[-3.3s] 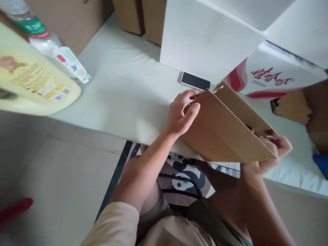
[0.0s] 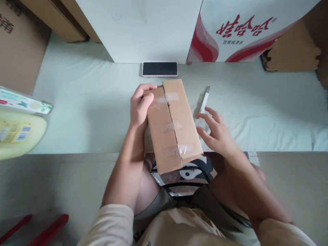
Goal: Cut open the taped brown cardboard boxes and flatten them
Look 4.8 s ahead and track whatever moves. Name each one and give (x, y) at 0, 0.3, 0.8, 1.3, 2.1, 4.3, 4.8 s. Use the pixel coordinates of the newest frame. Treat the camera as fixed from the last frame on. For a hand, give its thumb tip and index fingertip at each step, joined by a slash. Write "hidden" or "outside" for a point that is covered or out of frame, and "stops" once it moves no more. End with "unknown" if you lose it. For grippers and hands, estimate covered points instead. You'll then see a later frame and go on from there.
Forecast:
taped brown cardboard box: (173, 125) (173, 125) (176, 125) (187, 124) (185, 122) (187, 120) (189, 108)
white utility knife: (204, 104) (204, 104) (228, 114) (218, 120) (200, 130) (215, 108) hidden
left hand: (152, 90)/(155, 90) (151, 90)/(154, 90) (153, 91)/(156, 91) (163, 94)/(166, 92) (163, 96)/(165, 92) (153, 91)/(157, 88) unknown
right hand: (196, 127)/(195, 116) (196, 124)/(200, 117) (228, 126)/(218, 118) unknown

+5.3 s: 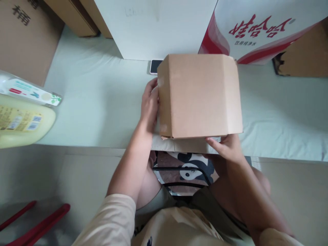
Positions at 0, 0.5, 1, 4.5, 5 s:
left hand: (159, 87)/(161, 85) (165, 92)/(165, 102) (164, 88)/(169, 85) (172, 88)/(178, 98) (179, 93)/(183, 99)
right hand: (205, 136)/(211, 121) (204, 130)/(214, 124) (204, 129)/(220, 122) unknown

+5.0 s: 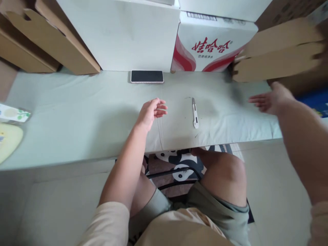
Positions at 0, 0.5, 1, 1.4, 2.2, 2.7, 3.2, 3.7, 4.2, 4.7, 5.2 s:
taped brown cardboard box: (63, 41) (63, 41) (63, 41) (67, 47) (141, 102) (174, 106) (179, 107) (174, 112) (176, 113) (175, 113) (172, 115)
left hand: (160, 98)/(165, 104) (146, 96)/(153, 102) (96, 93)/(109, 102) (86, 95)/(93, 103) (55, 107)/(64, 102) (104, 95)/(129, 86) (117, 88)/(138, 97) (141, 91)/(142, 93) (148, 91)/(153, 88) (148, 92)/(154, 90) (143, 93)/(150, 92)

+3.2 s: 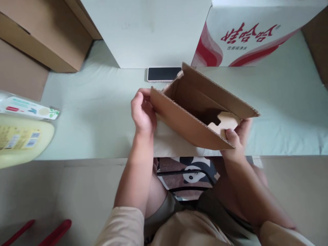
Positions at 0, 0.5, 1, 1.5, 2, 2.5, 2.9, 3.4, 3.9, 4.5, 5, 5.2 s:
taped brown cardboard box: (200, 109) (193, 115) (195, 115) (194, 116) (190, 117) (191, 117) (192, 117) (194, 117) (189, 117) (174, 115) (186, 94) (199, 97)
left hand: (135, 91)/(156, 98) (161, 94)/(161, 94) (168, 92)/(173, 89) (168, 93)/(173, 90) (161, 94)/(169, 93) (161, 95)/(169, 93) (160, 95)/(169, 93) (164, 95)/(172, 90) (160, 96)/(168, 91) (142, 93)/(148, 88) (153, 97)/(162, 102) (171, 101)/(177, 108)
right hand: (227, 130)/(234, 112) (228, 133)/(231, 122) (231, 134)/(229, 124) (235, 135)/(224, 127) (230, 139)/(221, 126) (230, 136)/(227, 120) (234, 135)/(228, 119) (229, 134)/(223, 119) (235, 132)/(223, 116) (222, 128)/(215, 118) (205, 144)/(210, 120) (213, 141)/(221, 115)

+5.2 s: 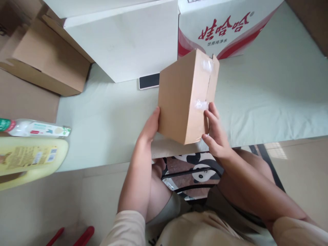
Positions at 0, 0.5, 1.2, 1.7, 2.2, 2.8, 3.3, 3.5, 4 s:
taped brown cardboard box: (187, 96) (195, 108) (183, 116) (184, 117) (187, 117) (190, 118) (189, 118) (189, 117) (191, 117)
white utility knife: (207, 105) (207, 105) (207, 105) (207, 105) (208, 112) (244, 121) (216, 146) (214, 150) (238, 177)
left hand: (159, 105)/(168, 109) (177, 118)/(175, 122) (167, 106)/(166, 98) (165, 104)/(167, 95) unknown
right hand: (201, 136)/(203, 110) (217, 128)/(206, 115) (204, 138)/(191, 125) (207, 122)/(207, 114) (214, 119)/(206, 114) (238, 121)/(252, 118) (219, 148)/(207, 137) (211, 153)/(207, 145) (230, 174)/(218, 167)

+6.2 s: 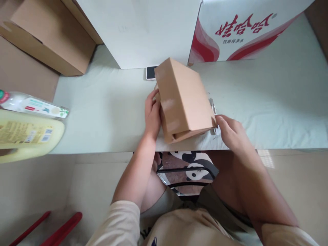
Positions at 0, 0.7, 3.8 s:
taped brown cardboard box: (184, 100) (193, 98) outside
left hand: (157, 99)/(158, 92) (162, 97)/(162, 94) (169, 99)/(173, 104)
right hand: (216, 116)/(216, 127) (211, 123)/(225, 104) outside

